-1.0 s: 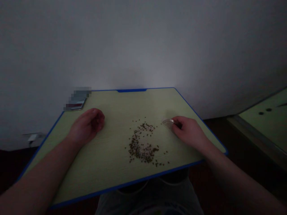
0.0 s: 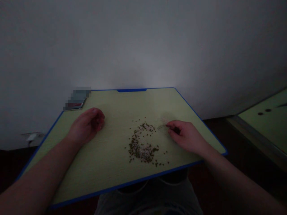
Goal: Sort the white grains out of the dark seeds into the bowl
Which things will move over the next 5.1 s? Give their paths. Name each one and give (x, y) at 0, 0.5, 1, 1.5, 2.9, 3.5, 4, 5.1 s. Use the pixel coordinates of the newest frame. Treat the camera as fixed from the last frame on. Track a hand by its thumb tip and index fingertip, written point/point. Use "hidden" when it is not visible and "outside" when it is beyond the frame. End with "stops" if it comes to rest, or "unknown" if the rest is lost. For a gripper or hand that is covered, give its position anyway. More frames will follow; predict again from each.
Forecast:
clear plastic scraper: (164, 128) (163, 128) (164, 129) (163, 126) (161, 117) (161, 127) (158, 133) (158, 126)
right hand: (170, 130)/(165, 128) (169, 130)/(165, 129) (171, 131)/(166, 130) (169, 128)/(164, 127) (166, 118)/(162, 117) (166, 129)/(162, 127) (167, 135)/(161, 134) (165, 129)/(161, 128)

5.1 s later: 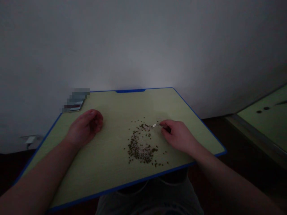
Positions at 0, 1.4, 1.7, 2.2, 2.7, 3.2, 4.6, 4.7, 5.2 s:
clear plastic scraper: (157, 127) (162, 120) (162, 126) (163, 121) (161, 128) (160, 124) (158, 135) (159, 137) (161, 141)
right hand: (164, 129)/(160, 128) (167, 122)/(164, 121) (168, 128)/(163, 126) (167, 122)/(164, 121) (167, 129)/(161, 127) (166, 126)/(162, 124) (166, 134)/(160, 134) (168, 136)/(161, 136) (170, 139)/(163, 140)

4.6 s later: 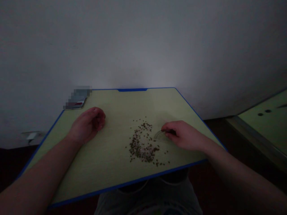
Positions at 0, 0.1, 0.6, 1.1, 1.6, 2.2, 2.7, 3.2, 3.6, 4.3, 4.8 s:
clear plastic scraper: (160, 134) (161, 137) (163, 141) (164, 144) (165, 144) (154, 125) (162, 105) (150, 101) (138, 109) (134, 111) (127, 123)
right hand: (168, 134)/(161, 134) (169, 136)/(163, 136) (172, 139)/(165, 139) (173, 144)/(165, 144) (174, 144)/(165, 143) (161, 128)/(157, 124) (165, 107)/(163, 103) (156, 102)/(149, 98) (144, 108)/(139, 107) (142, 112)/(135, 111) (133, 121)/(126, 121)

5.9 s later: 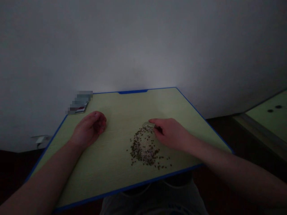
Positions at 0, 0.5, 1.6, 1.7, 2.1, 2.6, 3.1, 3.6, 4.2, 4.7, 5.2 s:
clear plastic scraper: (148, 126) (169, 123) (170, 127) (170, 127) (166, 130) (167, 129) (165, 128) (163, 134) (167, 132) (165, 130) (165, 130)
right hand: (156, 128)/(148, 123) (173, 125)/(167, 119) (177, 130)/(170, 125) (177, 130)/(170, 124) (175, 131)/(166, 126) (175, 132)/(167, 126) (174, 127)/(165, 123) (171, 137)/(162, 130) (175, 132)/(167, 126) stops

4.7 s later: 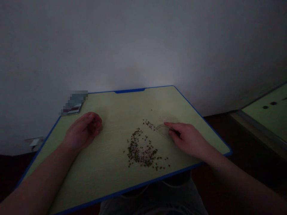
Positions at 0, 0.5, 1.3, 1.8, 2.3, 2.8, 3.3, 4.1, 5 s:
clear plastic scraper: (162, 129) (162, 129) (159, 130) (162, 128) (161, 126) (162, 126) (163, 130) (160, 131) (142, 113)
right hand: (171, 131)/(163, 125) (171, 131)/(163, 125) (169, 132)/(161, 125) (171, 129)/(163, 123) (170, 127)/(162, 122) (170, 127)/(161, 122) (172, 133)/(164, 126) (170, 130)/(160, 125) (150, 113)/(142, 110)

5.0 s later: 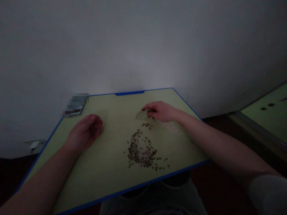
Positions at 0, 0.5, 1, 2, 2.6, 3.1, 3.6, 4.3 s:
clear plastic scraper: (142, 115) (160, 129) (158, 131) (160, 127) (161, 128) (159, 128) (164, 126) (158, 127)
right hand: (150, 115)/(142, 112) (169, 131)/(162, 126) (167, 133)/(160, 127) (168, 130)/(161, 124) (168, 130)/(161, 123) (168, 130)/(159, 125) (170, 127)/(163, 122) (167, 127)/(159, 123)

